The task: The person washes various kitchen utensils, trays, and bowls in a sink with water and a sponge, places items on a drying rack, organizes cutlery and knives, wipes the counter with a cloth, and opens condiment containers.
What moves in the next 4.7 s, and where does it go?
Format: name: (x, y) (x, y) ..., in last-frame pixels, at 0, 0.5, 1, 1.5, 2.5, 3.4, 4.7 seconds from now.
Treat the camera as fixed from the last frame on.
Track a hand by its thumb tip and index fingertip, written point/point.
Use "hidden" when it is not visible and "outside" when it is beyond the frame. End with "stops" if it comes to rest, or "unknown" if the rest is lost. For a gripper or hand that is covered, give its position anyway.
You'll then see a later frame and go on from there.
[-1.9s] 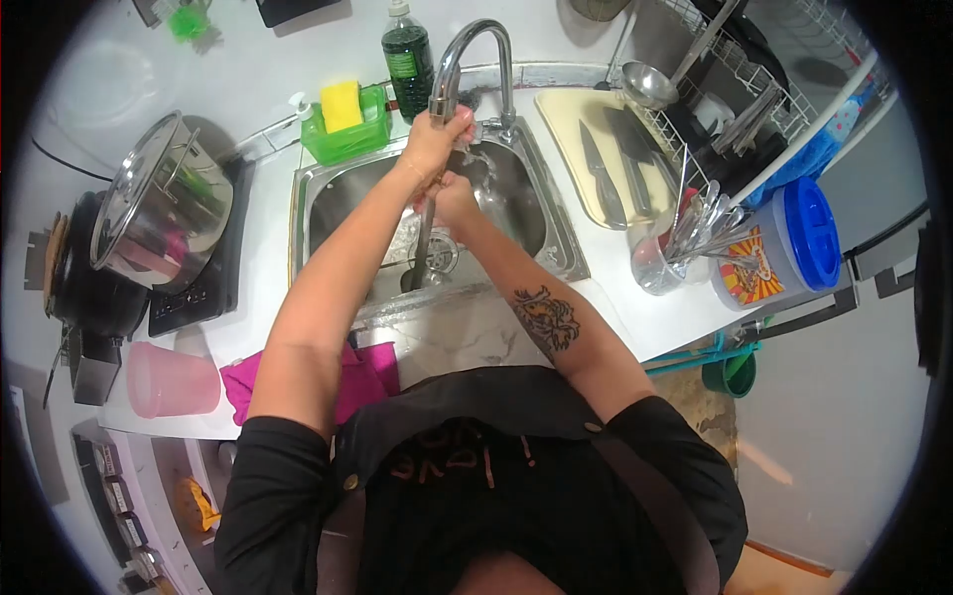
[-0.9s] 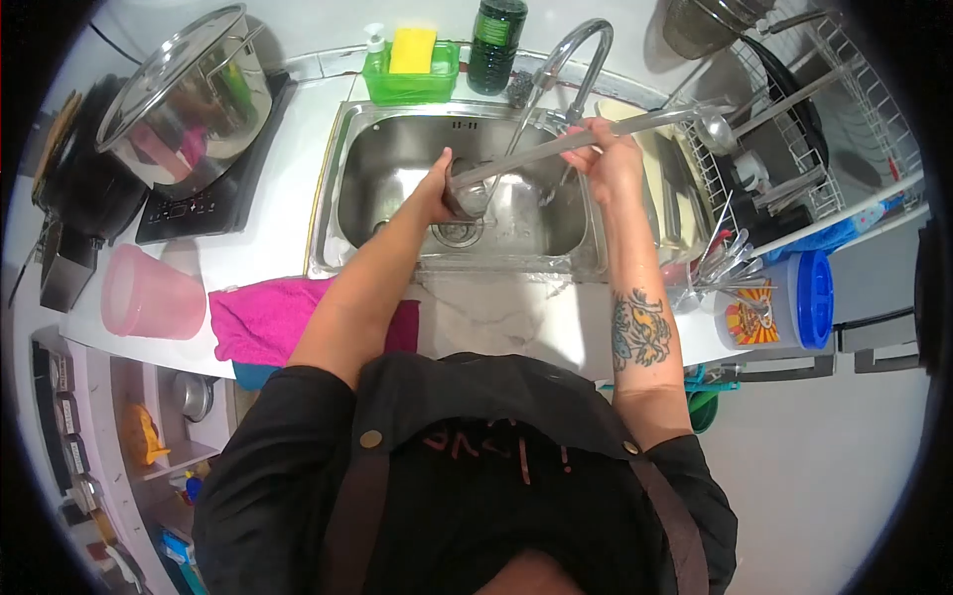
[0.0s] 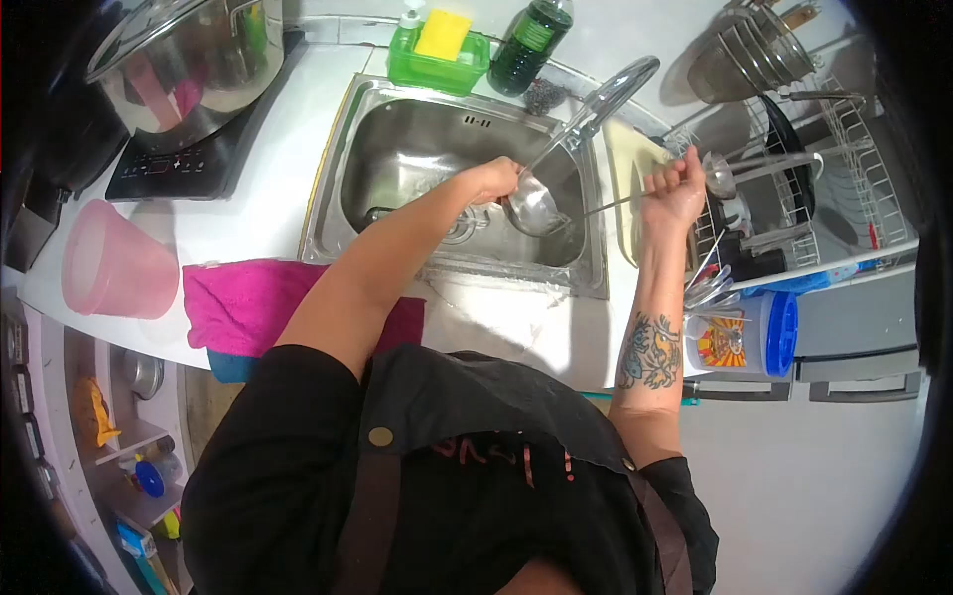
large steel ladle: (618, 202) (613, 195) (615, 189) (587, 184) (589, 215) (773, 175) (756, 180)
left hand: (525, 184)/(533, 183) (520, 195)/(520, 192) (502, 183)/(493, 179) (475, 174)/(465, 176) (488, 214)/(484, 211) (479, 218)/(480, 220) (486, 228)/(484, 232)
right hand: (693, 148)/(683, 170) (658, 142)/(651, 170) (652, 164)/(633, 169) (605, 162)/(600, 181) (585, 263)/(582, 243) (847, 161)/(832, 155) (818, 147)/(822, 157)

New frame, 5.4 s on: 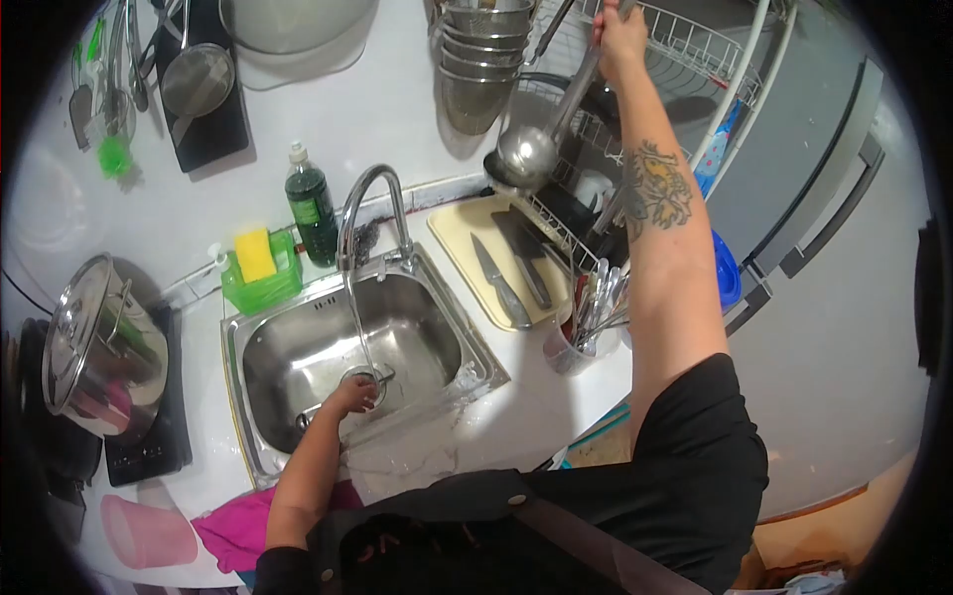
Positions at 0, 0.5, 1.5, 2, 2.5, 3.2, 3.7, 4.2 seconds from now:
large steel ladle: (575, 89) (373, 171) (578, 119) (561, 113) (550, 143) (536, 154) stops
small steel ladle with hooked handle: (313, 412) (313, 412) (313, 412) (313, 412) (313, 412) (316, 410) (350, 370) (372, 349)
left hand: (376, 388)/(377, 390) (374, 376)/(374, 380) (372, 400)/(371, 397) (368, 406)/(366, 406) (369, 389)/(371, 390) (365, 386)/(364, 383) (371, 337)/(373, 342) (369, 383)/(367, 377)
right hand: (606, 11)/(604, 4) (193, 211)/(185, 199) (620, 31)/(616, 31) (579, 39)/(566, 43) (568, 58)/(580, 61) (344, 329)/(340, 332) (364, 333)/(361, 323) (353, 305)/(357, 300)

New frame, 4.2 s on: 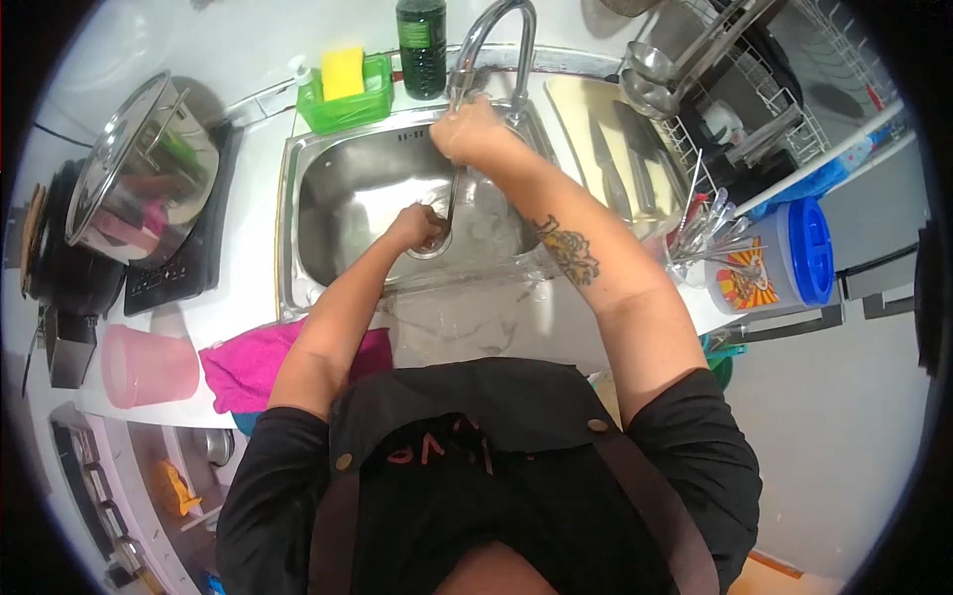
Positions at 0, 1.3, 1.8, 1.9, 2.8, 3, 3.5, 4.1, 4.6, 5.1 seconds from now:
small steel ladle with hooked handle: (453, 193) (423, 196) (461, 152) (461, 160) (463, 200) (462, 219) (468, 208) (756, 219) (733, 259) (718, 266)
left hand: (437, 230)/(436, 224) (412, 180)/(408, 184) (452, 151)/(458, 141) (459, 158)/(464, 144) (461, 164)/(455, 170) (458, 214)/(450, 208) (440, 258)/(441, 240) (347, 313)/(347, 299) (510, 306)/(513, 292) (503, 321)/(510, 291)
right hand: (450, 136)/(454, 133) (366, 116)/(355, 126) (441, 134)/(440, 132) (446, 140)/(445, 135) (464, 180)/(477, 200) (470, 193)/(472, 207) (492, 173)/(510, 114) (740, 197)/(777, 165) (720, 254)/(728, 249) (711, 267)/(735, 273)

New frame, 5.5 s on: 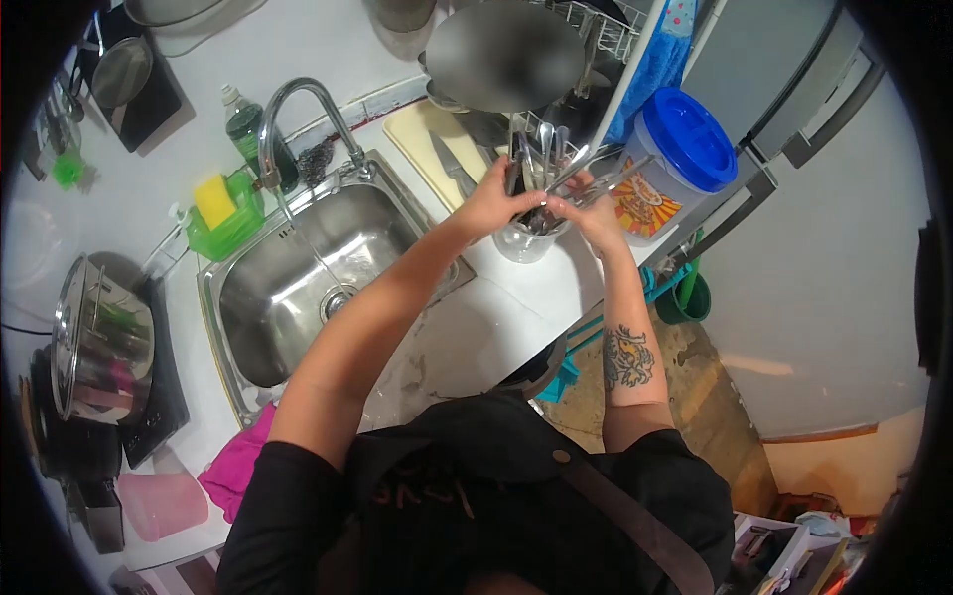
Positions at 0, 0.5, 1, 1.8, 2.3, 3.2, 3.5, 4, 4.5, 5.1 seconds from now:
small steel ladle with hooked handle: (573, 193) (568, 191) (568, 196) (570, 205) (577, 208) (557, 162) (528, 159) (504, 137) hidden (143, 492)
clear plastic cutlery cup: (527, 231) (524, 229) (522, 231) (498, 244) stops
left hand: (547, 197)/(513, 152) (411, 221)/(384, 197) (384, 206)/(345, 185) (510, 186)/(502, 164) (512, 203)/(488, 183) (550, 209)/(545, 188) (539, 174)/(535, 169) (524, 128)/(527, 133) unknown
right hand: (547, 202)/(562, 167) (540, 194)/(549, 173) (543, 196)/(549, 176) (560, 184)/(565, 168) (616, 185)/(636, 170) (573, 177)/(565, 156) (539, 207)/(563, 166) (513, 206)/(530, 175) (527, 176)/(529, 172) (549, 151)/(549, 143)

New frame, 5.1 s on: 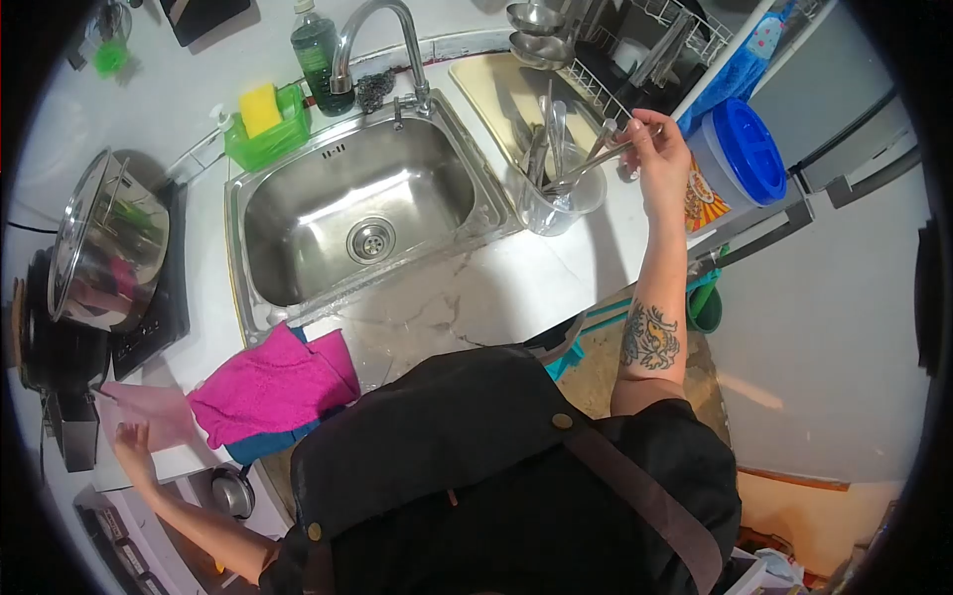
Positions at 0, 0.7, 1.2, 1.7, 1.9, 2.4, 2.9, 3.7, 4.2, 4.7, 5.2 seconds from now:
small steel ladle with hooked handle: (127, 405) (301, 219) (376, 242) (369, 238) (373, 240) (372, 240) (370, 237) (374, 241) (386, 239) (384, 236) (410, 259)
pink plastic container: (146, 416) (328, 262) (334, 272) (339, 278) (342, 278) (338, 277) (338, 270) (339, 273) (346, 271) (344, 271) (349, 326)
metal chopstick: hidden hidden hidden hidden hidden (593, 145) (606, 33) (318, 274) (325, 290) (325, 287) (355, 309)
steel fork: (591, 164) (683, 112) (657, 138) (597, 164) (594, 146) (579, 132) (606, 68) (541, 121) (567, 157) hidden hidden
left hand: (130, 418)/(129, 423) (322, 339)/(291, 321) (337, 335)/(318, 323) (336, 344)/(318, 335) (338, 345)/(318, 337) (337, 341)/(319, 332) (342, 335)/(326, 318) (346, 338)/(332, 325) (347, 340)/(332, 329) (349, 340)/(332, 327) (350, 349)/(335, 334)
right hand: (633, 121)/(632, 115) (725, 93)/(721, 81) (692, 100)/(685, 92) (617, 138)/(637, 129) (592, 108)/(615, 108) (585, 88)/(590, 94) outside (611, 13)/outside (558, 130)/(567, 111) (560, 109)/(569, 106) (535, 102)/(541, 100)

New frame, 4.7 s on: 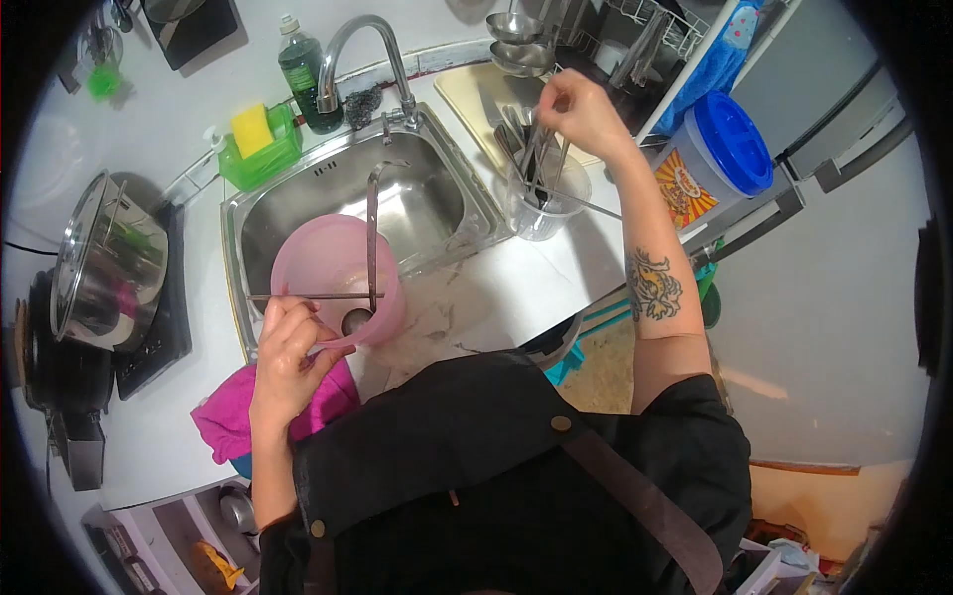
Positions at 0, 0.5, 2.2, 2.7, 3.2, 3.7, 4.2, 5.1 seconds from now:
small steel ladle with hooked handle: (372, 245) (396, 266) (396, 266) (396, 266) (396, 266) (396, 266) (396, 266) (184, 331)
pink plastic container: (338, 283) (344, 336) (344, 336) (344, 336) (344, 336) (344, 336) (344, 336) (231, 352)
metal chopstick: (317, 296) (346, 315) (346, 315) (346, 315) (346, 315) (346, 315) (346, 315) (172, 408)
metal chopstick: hidden hidden hidden (330, 322) (292, 313) (333, 324) (333, 324) (218, 363)
small metal tongs: (533, 152) (526, 157) hidden (525, 115) (378, 278) (387, 343) (387, 343) (271, 355)
black plastic spoon: (511, 146) (511, 146) (511, 146) (511, 146) (511, 146) (526, 169) (549, 129) (241, 342)
right hand: (541, 115)/(550, 111) (517, 109)/(523, 108) unknown

